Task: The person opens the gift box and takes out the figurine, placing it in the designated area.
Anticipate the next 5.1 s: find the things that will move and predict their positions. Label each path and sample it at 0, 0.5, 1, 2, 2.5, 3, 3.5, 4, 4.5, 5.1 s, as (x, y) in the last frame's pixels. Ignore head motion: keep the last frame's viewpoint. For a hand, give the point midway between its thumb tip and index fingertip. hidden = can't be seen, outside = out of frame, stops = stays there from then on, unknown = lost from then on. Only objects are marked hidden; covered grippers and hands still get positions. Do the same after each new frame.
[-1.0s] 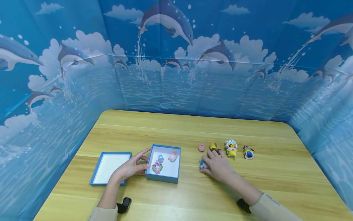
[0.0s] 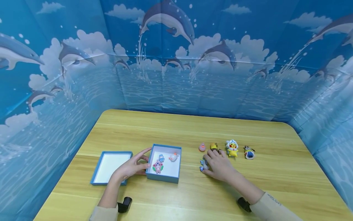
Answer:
pink and green figurine: (158, 167) (158, 167) (158, 167) (158, 167) (158, 167) (157, 167) (158, 166) (159, 159) (174, 151) (202, 151)
right hand: (208, 165) (208, 164) (203, 157) (165, 162) (162, 167) (162, 167) (161, 166) (163, 158) (178, 149) (207, 150)

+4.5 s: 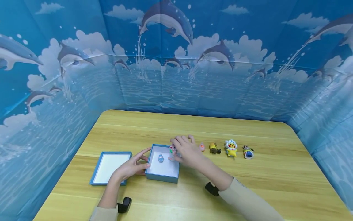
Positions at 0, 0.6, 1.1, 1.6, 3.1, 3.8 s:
pink and green figurine: (173, 150) (202, 151) (218, 162) (217, 167) stops
right hand: (177, 149) (206, 150) (223, 160) (221, 166) (217, 161) (188, 149)

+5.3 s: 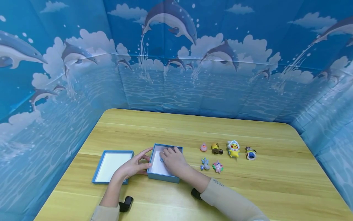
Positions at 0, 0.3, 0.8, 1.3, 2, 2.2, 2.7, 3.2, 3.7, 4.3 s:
small light blue figurine: (162, 158) (162, 158) (163, 161) (163, 162) (162, 162) (162, 162) (171, 156) (186, 152) (206, 154) (227, 161)
right hand: (167, 157) (168, 158) (169, 159) (167, 161) (165, 161) (166, 161) (175, 156) (191, 152) (209, 153) (231, 160)

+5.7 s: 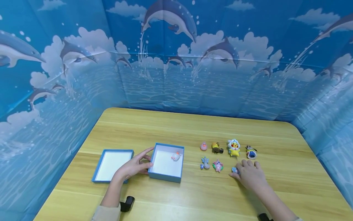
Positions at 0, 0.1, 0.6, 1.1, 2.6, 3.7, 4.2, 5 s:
right hand: (238, 171) (238, 170) (243, 167) (240, 170) (229, 158) (181, 155) (176, 159) (178, 157)

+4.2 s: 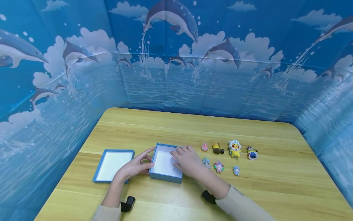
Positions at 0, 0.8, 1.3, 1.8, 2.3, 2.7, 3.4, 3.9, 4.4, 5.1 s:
white and pink figurine: (175, 158) (175, 158) (174, 157) (173, 157) (172, 157) hidden hidden hidden (171, 159) (202, 147)
right hand: (177, 159) (179, 158) (179, 159) (177, 161) (177, 159) (178, 157) (179, 156) (178, 156) (176, 155) (209, 147)

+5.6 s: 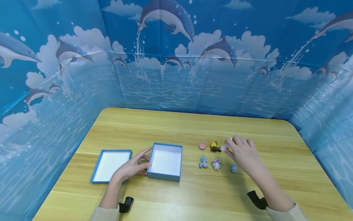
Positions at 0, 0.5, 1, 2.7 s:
white and pink figurine: (225, 149) (246, 157) (253, 169) hidden
right hand: (230, 148) (252, 156) (259, 169) unknown

